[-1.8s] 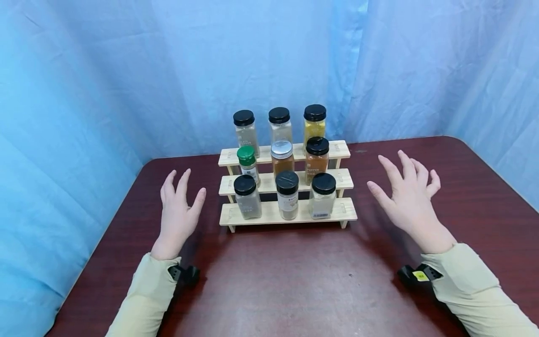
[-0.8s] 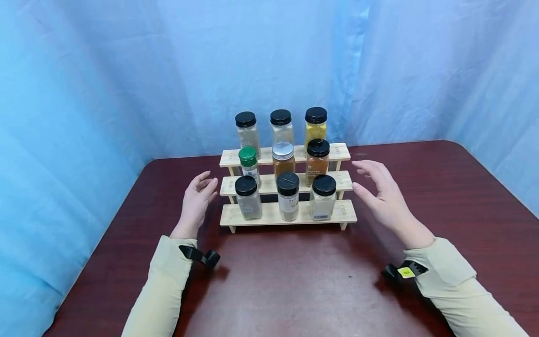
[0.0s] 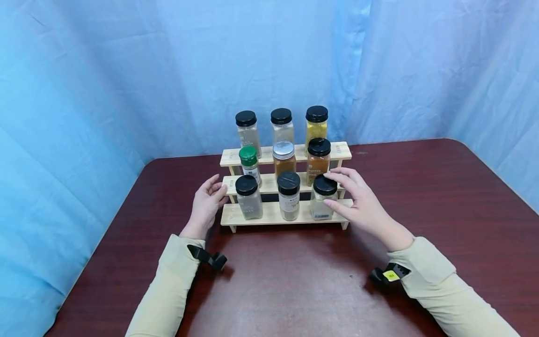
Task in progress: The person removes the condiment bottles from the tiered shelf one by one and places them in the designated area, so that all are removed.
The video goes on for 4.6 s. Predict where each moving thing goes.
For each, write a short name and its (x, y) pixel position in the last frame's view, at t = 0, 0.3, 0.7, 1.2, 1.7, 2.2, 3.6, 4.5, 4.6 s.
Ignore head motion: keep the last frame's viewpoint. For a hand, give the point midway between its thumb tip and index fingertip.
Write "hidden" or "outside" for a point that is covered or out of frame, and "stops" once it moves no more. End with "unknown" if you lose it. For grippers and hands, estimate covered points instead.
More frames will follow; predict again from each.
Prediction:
square black-lidded jar of cream powder: (323, 198) (323, 198) (324, 198) (323, 198) (324, 199) (342, 196) (392, 174) (434, 163) (437, 163)
right hand: (328, 189) (326, 190) (325, 191) (325, 192) (327, 194) (347, 192) (399, 169) (440, 154) (443, 154)

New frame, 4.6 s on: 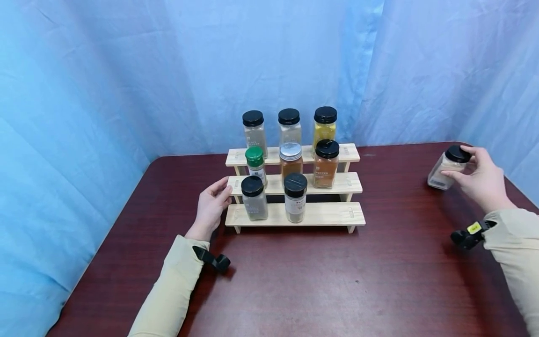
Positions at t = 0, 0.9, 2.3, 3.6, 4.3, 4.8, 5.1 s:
square black-lidded jar of cream powder: (448, 168) (458, 167) stops
right hand: (454, 158) (466, 156) (473, 148) (381, 151) (318, 183) (304, 191) (301, 194)

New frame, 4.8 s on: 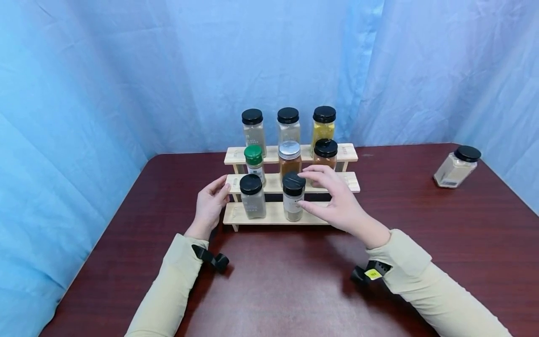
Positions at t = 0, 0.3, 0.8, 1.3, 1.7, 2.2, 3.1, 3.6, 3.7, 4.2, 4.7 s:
round black-lidded spice bottle with white label: (293, 198) (293, 198) (293, 197) (293, 198) (293, 198) (297, 199) (351, 196) (385, 192) (389, 191) (409, 180) (419, 171)
right hand: (302, 190) (299, 193) (295, 195) (295, 194) (295, 193) (299, 195) (360, 190) (395, 186) (398, 185) (419, 174) (429, 162)

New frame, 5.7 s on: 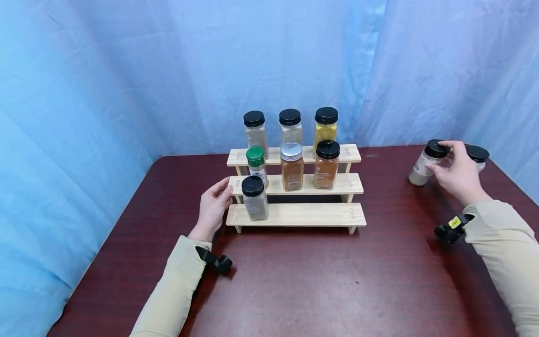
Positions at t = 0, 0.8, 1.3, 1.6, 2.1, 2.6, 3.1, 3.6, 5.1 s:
right hand: (437, 152) (435, 153) (442, 147) (445, 151) (420, 173) (392, 188) (361, 199) (324, 201) (259, 197)

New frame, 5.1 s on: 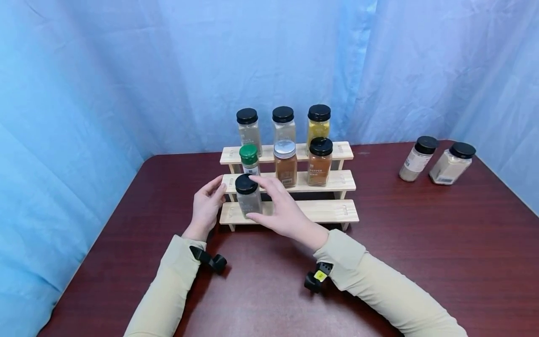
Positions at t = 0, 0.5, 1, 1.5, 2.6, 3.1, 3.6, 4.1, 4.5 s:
square black-lidded jar of gray powder: (248, 197) (248, 197) (249, 196) (248, 196) (250, 200) (267, 209) (294, 214) (328, 204) (356, 191)
right hand: (253, 195) (251, 196) (251, 195) (252, 193) (254, 197) (273, 207) (300, 213) (334, 202) (366, 186)

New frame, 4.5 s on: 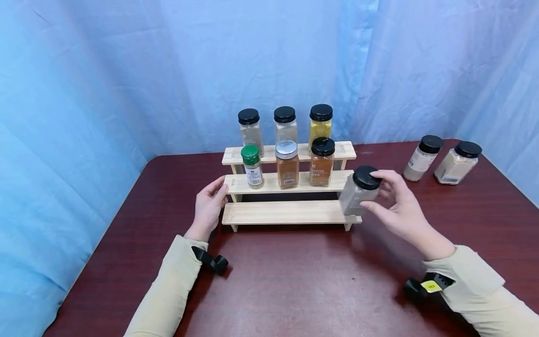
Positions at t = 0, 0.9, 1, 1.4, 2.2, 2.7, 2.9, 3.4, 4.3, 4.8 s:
square black-lidded jar of gray powder: (359, 191) (385, 175) (385, 173) (383, 164) (382, 163) (383, 161) stops
right hand: (369, 187) (395, 170) (393, 167) (388, 159) (388, 157) (391, 155) (391, 154) (392, 154) (398, 152) (388, 163)

